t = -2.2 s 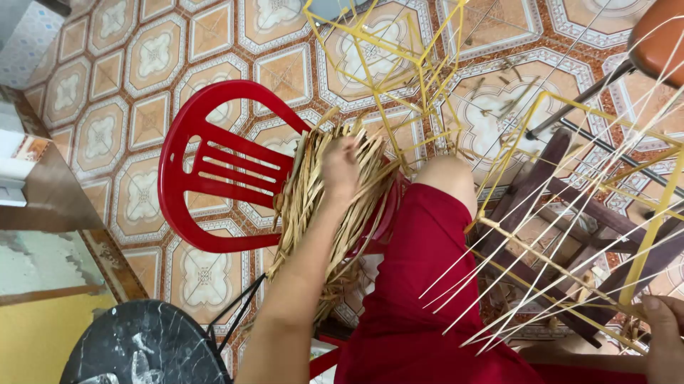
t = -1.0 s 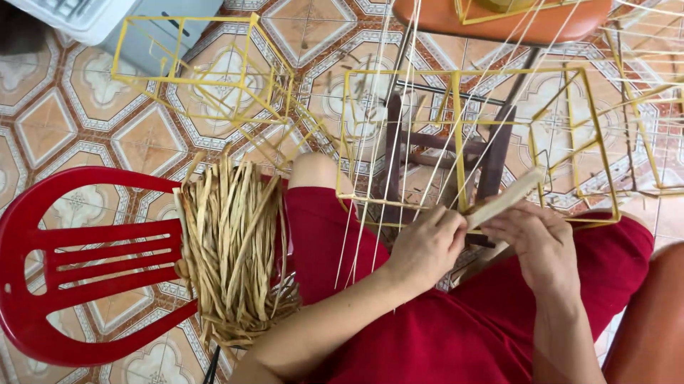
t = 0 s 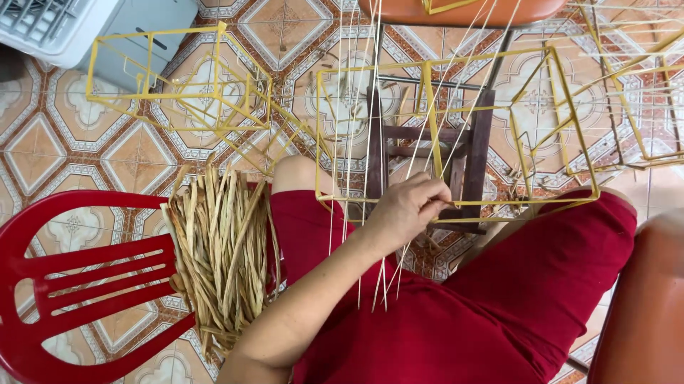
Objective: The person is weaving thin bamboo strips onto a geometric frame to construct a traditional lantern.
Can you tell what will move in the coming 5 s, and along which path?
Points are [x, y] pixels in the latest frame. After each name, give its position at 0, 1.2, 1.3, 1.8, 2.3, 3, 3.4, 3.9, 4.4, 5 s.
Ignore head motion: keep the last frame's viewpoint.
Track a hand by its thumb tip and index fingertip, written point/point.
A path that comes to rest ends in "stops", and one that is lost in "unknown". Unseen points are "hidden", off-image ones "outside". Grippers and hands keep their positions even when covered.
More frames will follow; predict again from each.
flat dried fiber strip: [453, 205] [481, 227] [479, 232] [528, 195] [572, 201] [575, 184] [503, 129] [451, 212] [407, 151] [443, 225]
left hand: [448, 203]/[444, 200] [451, 200]/[444, 196] [451, 201]/[443, 197] [454, 204]/[442, 204] [455, 199]/[446, 188] [452, 200]/[444, 194] [441, 209]/[447, 197] [441, 202]/[445, 196] [432, 212]/[438, 197] [433, 209]/[445, 196]
right hand: [604, 238]/[592, 227] [495, 239]/[495, 232] [492, 241]/[490, 240] [575, 168]/[560, 171] [474, 207]/[476, 180] [459, 190]/[460, 177] [445, 198]/[443, 190] [440, 211]/[433, 200] [435, 232]/[434, 219] [446, 226]/[437, 232]

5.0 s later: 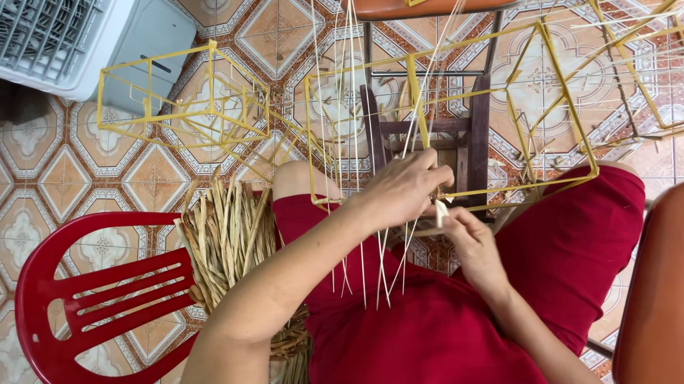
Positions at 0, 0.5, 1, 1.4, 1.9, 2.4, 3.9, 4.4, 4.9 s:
yellow box-shaped wire frame with bamboo ribs: [441, 123] [445, 125] [438, 124] [441, 122] [438, 125] [429, 131] [431, 133] [424, 132] [428, 123]
flat dried fiber strip: [439, 218] [513, 211] [485, 117] [458, 197] [469, 233] [537, 91] [455, 118] [453, 103] [455, 100]
left hand: [428, 203]/[438, 188] [445, 213]/[445, 198] [449, 186]/[442, 184] [442, 210]/[446, 194] [453, 203]/[446, 197] [448, 191]/[435, 197] [439, 188]/[430, 197] [437, 187]/[432, 188] [440, 181]/[433, 181]
right hand: [443, 218]/[435, 225] [509, 187]/[479, 192] [556, 200]/[534, 208] [456, 205]/[454, 194] [465, 235]/[456, 248] outside unknown

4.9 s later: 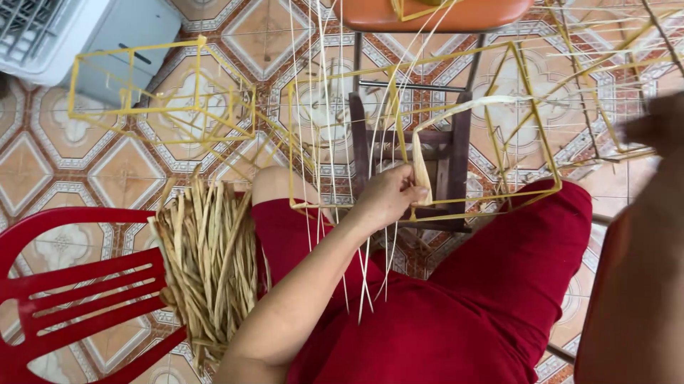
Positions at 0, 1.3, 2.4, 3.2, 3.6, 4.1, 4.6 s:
yellow box-shaped wire frame with bamboo ribs: [417, 133] [414, 129] [416, 132] [413, 135] [412, 128] [417, 129] [399, 136]
flat dried fiber strip: [444, 113] [450, 110] [446, 216] [501, 131] [477, 184] [479, 222] [544, 177]
thin bamboo stick: hidden [431, 155] [423, 156] [419, 146] [421, 147] [404, 138] [414, 136]
left hand: [426, 190]/[418, 189] [424, 189]/[421, 167] [425, 202]/[428, 198] [432, 193]/[416, 199] [431, 189]/[422, 185] [431, 191]/[427, 191] [431, 192]/[427, 205]
right hand: [596, 95]/[601, 94] [458, 181]/[452, 179] [456, 224]/[453, 237] [444, 206]/[447, 179] [453, 212]/[449, 204] [491, 240]/[491, 246] outside

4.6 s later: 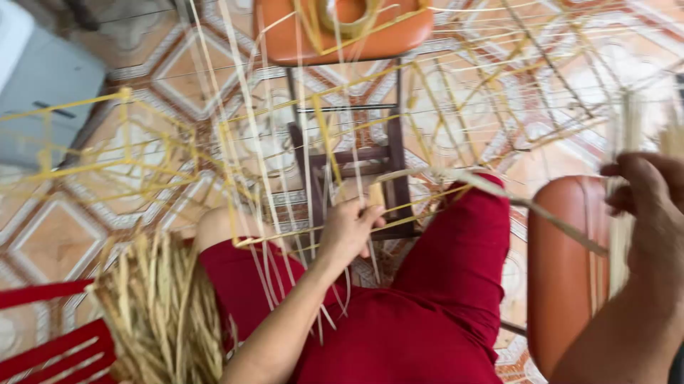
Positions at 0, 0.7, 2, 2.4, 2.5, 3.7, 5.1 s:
yellow box-shaped wire frame with bamboo ribs: [342, 162] [357, 164] [353, 151] stops
flat dried fiber strip: [476, 181] [437, 193] [427, 159] [398, 169] [397, 168] [401, 224] [422, 241]
thin bamboo stick: [356, 160] [369, 156] [365, 153] [362, 155] [364, 157] stops
thin bamboo stick: hidden [596, 228] [517, 42] [389, 140] [388, 142] [382, 160] [383, 155]
left hand: [381, 210]/[380, 222] [386, 215]/[382, 226] [382, 198]/[383, 202] [378, 197]/[381, 199] [379, 197]/[381, 199] [384, 210]/[387, 218] [384, 215]/[379, 192]
right hand: [635, 168]/[617, 173] [596, 276]/[609, 279] [505, 71]/[503, 63] [389, 122]/[389, 123] [387, 123]/[387, 123] [406, 228]/[401, 226] [444, 248]/[438, 265]

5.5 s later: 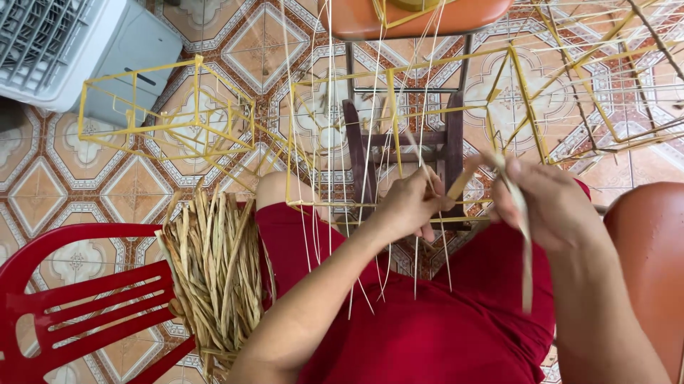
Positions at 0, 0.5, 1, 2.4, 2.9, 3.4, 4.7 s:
flat dried fiber strip: [497, 165] [511, 193] [474, 213] [495, 128] [485, 128] [478, 125] [447, 160]
thin bamboo stick: [422, 139] [418, 139] [412, 141] [414, 144] [408, 148] [405, 145] [411, 144]
thin bamboo stick: [414, 144] [439, 139] [423, 141] [435, 141] [434, 138] stops
thin bamboo stick: hidden hidden hidden hidden hidden [644, 20] [453, 145]
left hand: [449, 201]/[437, 196] [447, 197]/[439, 213] [447, 206]/[456, 194] [447, 193]/[443, 197] [446, 191]/[440, 197] [445, 189]/[440, 191] [440, 189]/[448, 193]
right hand: [526, 155]/[481, 161] [556, 218]/[514, 208] [486, 215]/[468, 227] unknown

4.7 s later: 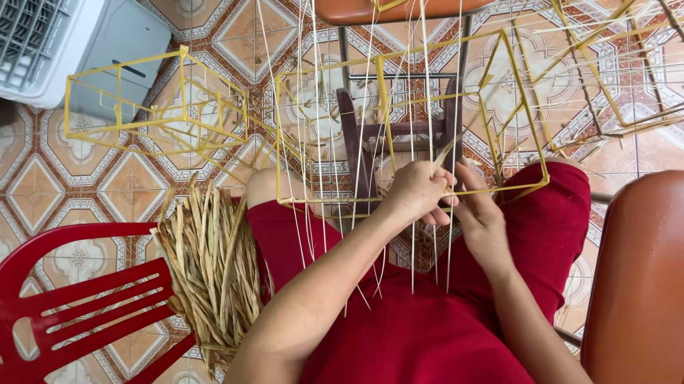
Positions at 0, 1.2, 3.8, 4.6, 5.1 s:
flat dried fiber strip: [449, 149] [481, 120] [490, 131] [464, 169] [474, 151]
thin bamboo stick: hidden hidden hidden [461, 223] [469, 157]
left hand: [442, 179]/[450, 182] [457, 182]/[446, 195] [459, 177]/[457, 179] [460, 174]/[459, 175] [457, 179]/[465, 184]
right hand: [456, 198]/[456, 172] [465, 195]/[472, 163] unknown

